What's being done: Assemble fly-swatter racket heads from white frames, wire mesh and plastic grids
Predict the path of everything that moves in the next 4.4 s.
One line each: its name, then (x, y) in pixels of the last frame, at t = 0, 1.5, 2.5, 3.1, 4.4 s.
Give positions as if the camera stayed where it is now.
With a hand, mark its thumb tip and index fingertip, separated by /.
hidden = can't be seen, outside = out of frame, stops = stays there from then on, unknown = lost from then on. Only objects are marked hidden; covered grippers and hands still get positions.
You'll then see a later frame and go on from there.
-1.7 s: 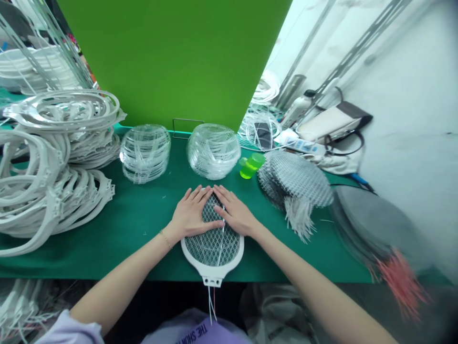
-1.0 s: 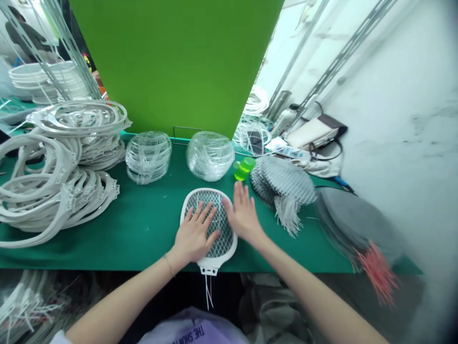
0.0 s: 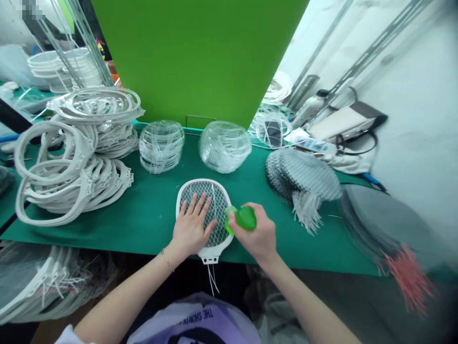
assembled white racket head: (205, 218) (205, 221) (204, 223) (204, 222) (176, 284)
green glue bottle: (242, 220) (176, 181) (178, 258) (259, 162) (251, 163)
left hand: (218, 221)/(212, 198) (232, 251)/(230, 231) (206, 201)/(208, 184) (194, 191)/(189, 176) (135, 306)/(147, 271)
right hand: (236, 211)/(244, 206) (168, 182)/(173, 174) (181, 253)/(181, 243) (254, 152)/(268, 150) (192, 309)/(178, 292)

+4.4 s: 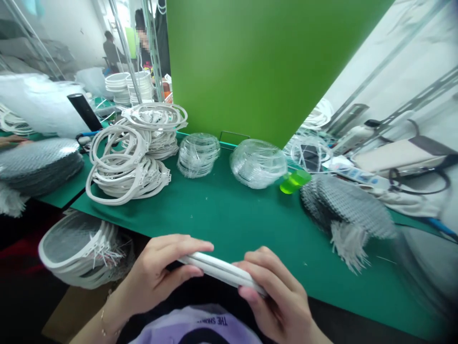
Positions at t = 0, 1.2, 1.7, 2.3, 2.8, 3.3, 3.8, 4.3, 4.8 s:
assembled white racket head: (222, 271) (218, 222) (216, 224) stops
green glue bottle: (294, 182) (294, 182) (298, 178) (265, 173) (243, 182) (257, 198) (264, 226) (245, 255) (260, 247)
left hand: (197, 275)/(209, 249) (232, 229)/(230, 203) (239, 252)/(246, 226) (255, 250)/(254, 221) (250, 247)/(252, 221) (232, 205)/(240, 198) (236, 206)/(242, 200) (241, 217)/(248, 214) (244, 219)/(246, 215)
right hand: (247, 289)/(233, 273) (245, 200)/(236, 211) (294, 175)/(307, 167) (252, 172)/(257, 168) (234, 177)/(239, 174) (247, 191)/(253, 188) (252, 221)/(257, 221) (238, 246)/(241, 245) (249, 238)/(253, 237)

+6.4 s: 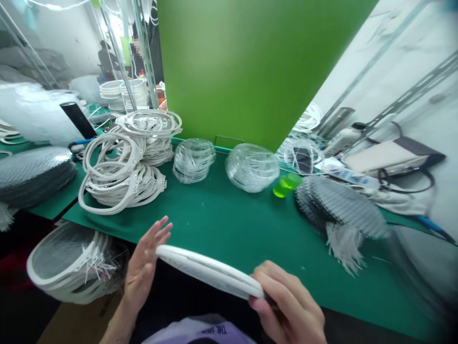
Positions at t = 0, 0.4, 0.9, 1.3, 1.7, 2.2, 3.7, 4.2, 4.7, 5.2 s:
assembled white racket head: (209, 271) (215, 295) (216, 306) (221, 297) (217, 278) (222, 256) (208, 245) (95, 235) (35, 277) (69, 257)
left hand: (152, 265)/(162, 229) (201, 313)/(221, 282) (207, 325)/(225, 298) (157, 298)/(173, 272) (173, 278)/(183, 262) (215, 261)/(224, 250) (176, 240)/(176, 213) (74, 273)/(93, 266) (26, 318)/(22, 315) (56, 277)/(32, 290)
right hand: (258, 296)/(247, 285) (254, 320)/(239, 294) (222, 324)/(233, 320) (263, 317)/(265, 306) (242, 295)/(236, 277) (228, 262)/(224, 258) (238, 239)/(236, 240) (103, 233)/(127, 253) (86, 238)/(109, 249) (115, 211)/(117, 210)

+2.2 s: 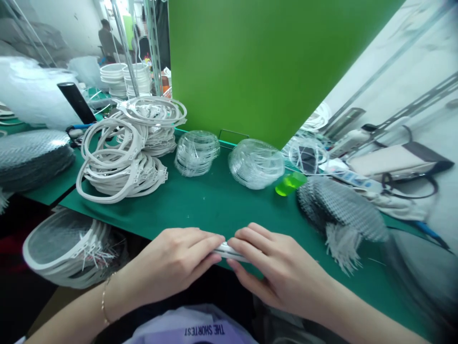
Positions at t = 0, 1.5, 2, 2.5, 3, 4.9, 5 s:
assembled white racket head: (226, 251) (212, 240) (94, 224) (31, 263) (67, 244) hidden hidden
white racket frame: (106, 177) (106, 177) (106, 177) (106, 177) (112, 179) (260, 242) (260, 242)
left hand: (220, 257)/(229, 246) (180, 233)/(181, 205) (71, 261)/(91, 255) (22, 303)/(18, 300) (53, 263)/(29, 275) unknown
right hand: (234, 258)/(228, 253) (244, 235)/(241, 236) (103, 222)/(127, 243) (84, 226)/(108, 238) (114, 201)/(117, 200) (336, 216)/(343, 209) (335, 217)/(339, 214)

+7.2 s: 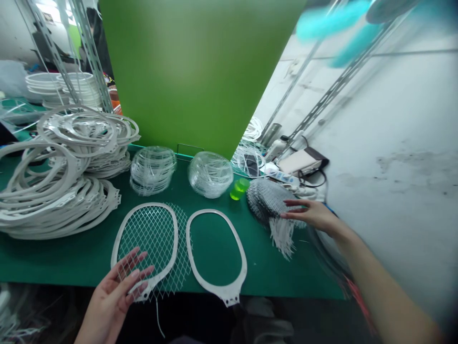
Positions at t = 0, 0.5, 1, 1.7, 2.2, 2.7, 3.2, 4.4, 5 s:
oval wire mesh with white lead: (155, 250) (156, 251) (157, 252) (156, 252) (161, 254) (160, 254) (158, 253) (147, 248) (130, 249)
oval wire mesh with white lead: (276, 199) (277, 198) (278, 198) (278, 200) (282, 204) (282, 203) (282, 200) (302, 190) (233, 229)
left hand: (142, 268)/(138, 248) (144, 267)/(139, 248) (147, 268)/(142, 249) (144, 271)/(137, 251) (149, 270)/(144, 251) (148, 270)/(142, 251) (148, 270)/(142, 252) (128, 270)/(123, 249) (108, 270)/(105, 251)
right hand: (283, 211)/(281, 205) (281, 225)/(281, 211) (279, 221)/(279, 209) (280, 218)/(283, 209) (285, 231)/(290, 237) (292, 234)/(297, 236) (309, 214)/(318, 225) (331, 181)/(326, 191) (259, 234)/(257, 239)

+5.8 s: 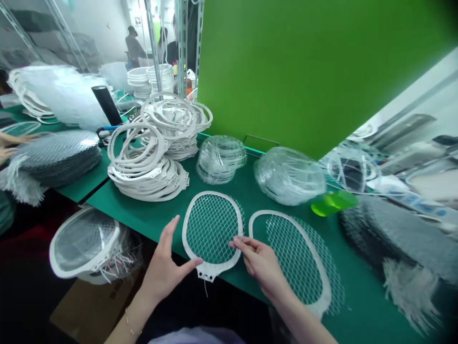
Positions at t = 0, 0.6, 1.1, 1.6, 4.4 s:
oval wire mesh with white lead: (304, 262) (304, 262) (304, 262) (301, 262) (282, 254)
left hand: (197, 252)/(179, 215) (200, 263)/(201, 236) (200, 262)/(206, 236) (259, 288)/(264, 281) unknown
right hand: (234, 236)/(233, 239) (237, 232)/(237, 240) (286, 240)/(285, 233) (343, 263)/(333, 265) (311, 190)/(306, 188)

